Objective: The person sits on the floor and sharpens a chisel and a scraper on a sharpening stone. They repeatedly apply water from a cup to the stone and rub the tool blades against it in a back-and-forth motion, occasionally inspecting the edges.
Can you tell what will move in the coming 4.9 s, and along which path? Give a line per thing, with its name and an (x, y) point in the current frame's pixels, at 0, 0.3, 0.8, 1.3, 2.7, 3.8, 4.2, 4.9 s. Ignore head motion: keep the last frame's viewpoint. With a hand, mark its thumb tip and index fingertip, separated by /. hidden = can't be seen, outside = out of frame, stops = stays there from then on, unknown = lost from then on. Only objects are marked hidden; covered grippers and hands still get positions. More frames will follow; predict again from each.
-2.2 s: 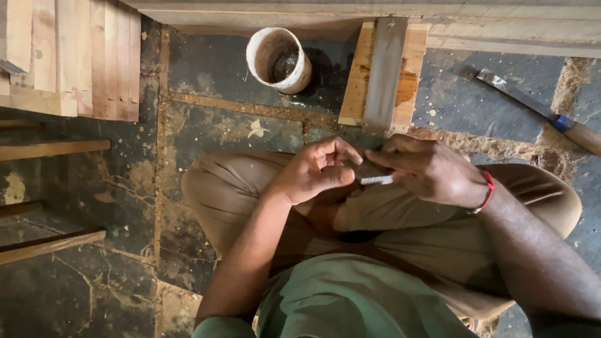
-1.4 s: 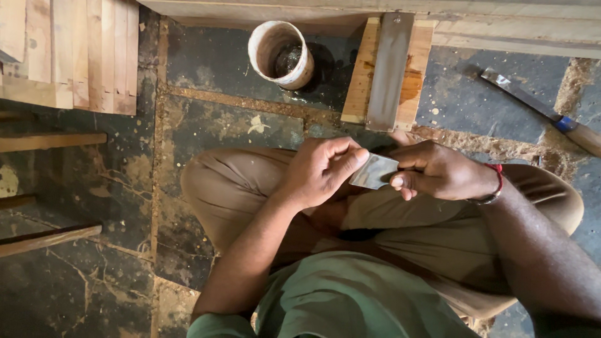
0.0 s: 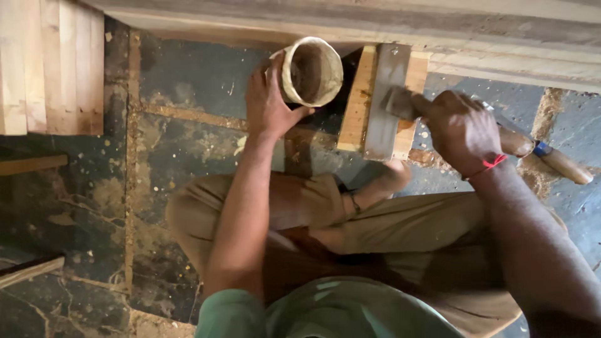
wide-bladed chisel with wooden handle: (455, 122) (464, 121) (482, 126) (469, 126) (434, 101) (472, 128) (463, 127) (471, 84)
white plastic cup: (306, 73) (312, 75) (356, 65) (369, 65) (295, 87) stops
left hand: (312, 112)/(277, 56) (314, 104)/(296, 55) (339, 121)/(383, 54) (344, 82)/(405, 63) (422, 123)/(412, 82) (475, 134)/(465, 122) (468, 128)/(453, 122) (482, 105)/(471, 75)
right hand: (427, 117)/(414, 98) (428, 119)/(417, 101) (450, 119)/(427, 97) (444, 123)/(431, 113) (430, 123)/(418, 55) (501, 135)/(504, 106) (492, 144)/(487, 121) (494, 107)/(495, 89)

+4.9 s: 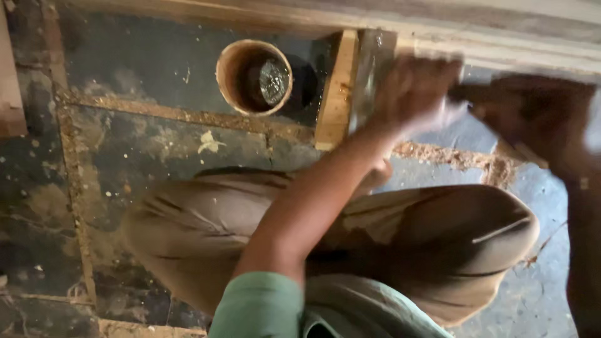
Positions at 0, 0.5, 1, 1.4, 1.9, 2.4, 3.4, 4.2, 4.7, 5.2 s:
wide-bladed chisel with wooden handle: (455, 92) (464, 102) (465, 98) (448, 143) (445, 150) (441, 159) (443, 150) (453, 76) (453, 87) (458, 96)
left hand: (462, 112)/(453, 78) (474, 115)/(460, 86) (472, 105)/(464, 79) (453, 131)/(437, 124) (453, 147)/(440, 129) (452, 158)/(436, 143) (457, 145)/(442, 134) (460, 84)/(445, 67) (460, 94)/(447, 71) (466, 106)/(452, 85)
right hand: (480, 125)/(482, 103) (487, 134)/(489, 119) (497, 119)/(493, 109) (470, 146)/(476, 143) (463, 161)/(455, 145) (466, 167)/(471, 144) (479, 166)/(468, 141) (489, 89)/(477, 74) (486, 103)/(481, 91) (491, 125)/(490, 108)

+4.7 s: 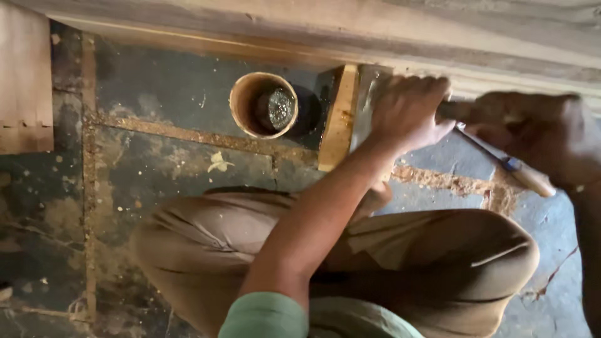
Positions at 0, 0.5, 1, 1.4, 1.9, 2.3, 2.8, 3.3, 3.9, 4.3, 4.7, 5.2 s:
wide-bladed chisel with wooden handle: (446, 109) (451, 117) (451, 112) (443, 115) (439, 113) (428, 170) (425, 178) (420, 189) (426, 176) (422, 193) (443, 113) (449, 114)
left hand: (453, 116)/(441, 94) (459, 127)/(446, 107) (455, 126)/(449, 96) (454, 132)/(443, 95) (452, 131)/(436, 103) (447, 164)/(430, 155) (437, 176)/(427, 167) (425, 192)/(416, 174) (439, 170)/(420, 157) (435, 199)/(426, 172) (450, 109)/(437, 104) (453, 109)/(439, 110)
right hand: (476, 124)/(472, 113) (483, 145)/(482, 129) (482, 135)/(486, 117) (462, 147)/(460, 131) (453, 138)/(453, 131) (453, 183)/(454, 153) (449, 192)/(442, 178) (449, 207)/(452, 184) (446, 184)/(449, 160) (445, 208)/(445, 190) (489, 134)/(474, 123) (468, 145)/(454, 132)

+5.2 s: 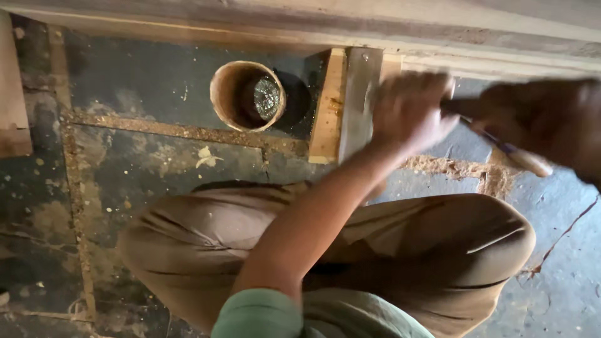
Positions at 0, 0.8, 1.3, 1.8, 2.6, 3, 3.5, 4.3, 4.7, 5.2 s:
wide-bladed chisel with wooden handle: (448, 106) (433, 117) (431, 134) (426, 171) (440, 116) (442, 97) (439, 105) (410, 210) (415, 217) (415, 222)
left hand: (452, 101)/(437, 103) (450, 121)/(434, 106) (448, 139)/(437, 112) (430, 152)/(413, 160) (448, 120)/(432, 112) (450, 111)/(440, 88) (448, 133)/(446, 103) (347, 226)/(331, 213) (353, 229)/(337, 222) (351, 222)/(331, 230)
right hand: (467, 138)/(453, 125) (459, 138)/(458, 120) (459, 165)/(456, 147) (452, 187)/(459, 167) (476, 138)/(465, 129) (476, 126)/(476, 102) (464, 141)/(471, 119) (435, 224)/(444, 192) (441, 226)/(447, 193) (445, 229)/(445, 196)

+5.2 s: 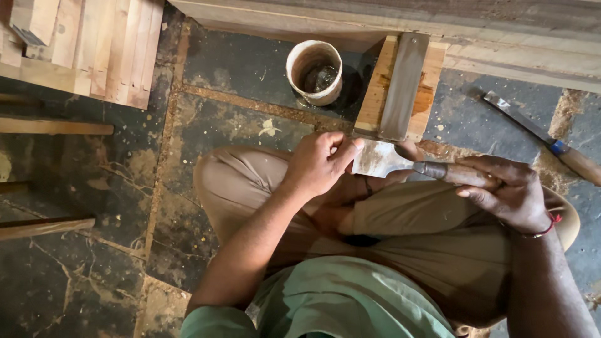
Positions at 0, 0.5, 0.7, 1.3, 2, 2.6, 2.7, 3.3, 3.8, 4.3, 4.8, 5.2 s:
wide-bladed chisel with wooden handle: (426, 169) (422, 168) (418, 171) (484, 134) (505, 133) (504, 119) (476, 106) (438, 113) (435, 91) (437, 84) (438, 72) (428, 131)
long grey sharpening stone: (404, 86) (404, 86) (404, 86) (400, 82) (397, 83) (395, 85) (391, 83) (385, 77) stops
left hand: (361, 144)/(346, 161) (363, 147)/(346, 158) (359, 147)/(350, 151) (419, 106)/(386, 70) (387, 91)/(382, 72) (388, 143)/(386, 115) (376, 149)/(373, 121) (391, 155)/(381, 107) (393, 133)/(379, 83) (398, 136)/(385, 82) (391, 124)/(383, 67) (393, 171)/(377, 109)
right hand: (463, 193)/(464, 161) (458, 192)/(457, 160) (437, 201)/(436, 164) (470, 162)/(491, 141) (487, 161)/(505, 142) (487, 145)/(495, 114) (469, 129)/(471, 105) (428, 121)/(414, 102) (416, 96)/(402, 85) (424, 92)/(401, 79) (417, 84)/(403, 69) (412, 127)/(391, 110)

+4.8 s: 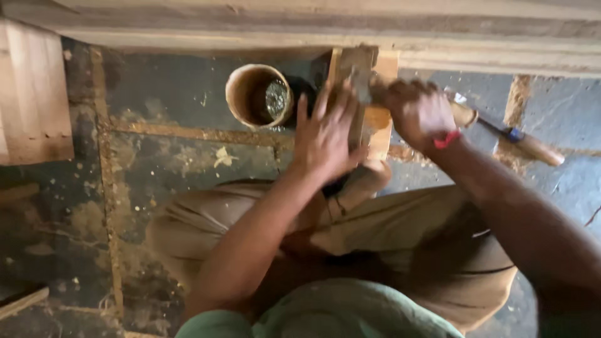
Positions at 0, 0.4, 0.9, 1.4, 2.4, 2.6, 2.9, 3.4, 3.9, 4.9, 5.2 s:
wide-bladed chisel with wooden handle: (413, 101) (411, 169) (416, 169) (413, 156) (416, 126) (408, 161) (414, 101) (417, 102) (431, 105) (415, 194) (416, 201)
left hand: (371, 161)/(353, 100) (382, 219)/(356, 153) (380, 223)/(359, 163) (380, 207)/(354, 147) (382, 177)/(360, 120) (381, 210)/(353, 150) (371, 163)/(351, 107) (370, 155)/(355, 99) (378, 141)/(353, 83) (355, 186)/(347, 192) (355, 187)/(359, 188)
right hand: (391, 114)/(374, 99) (393, 160)/(369, 146) (395, 160)/(373, 149) (390, 145)/(362, 124) (390, 128)/(382, 118) (387, 144)/(372, 131) (395, 99)/(381, 85) (395, 104)/(380, 90) (407, 103)/(390, 85) (399, 198)/(387, 183) (395, 205)/(385, 189)

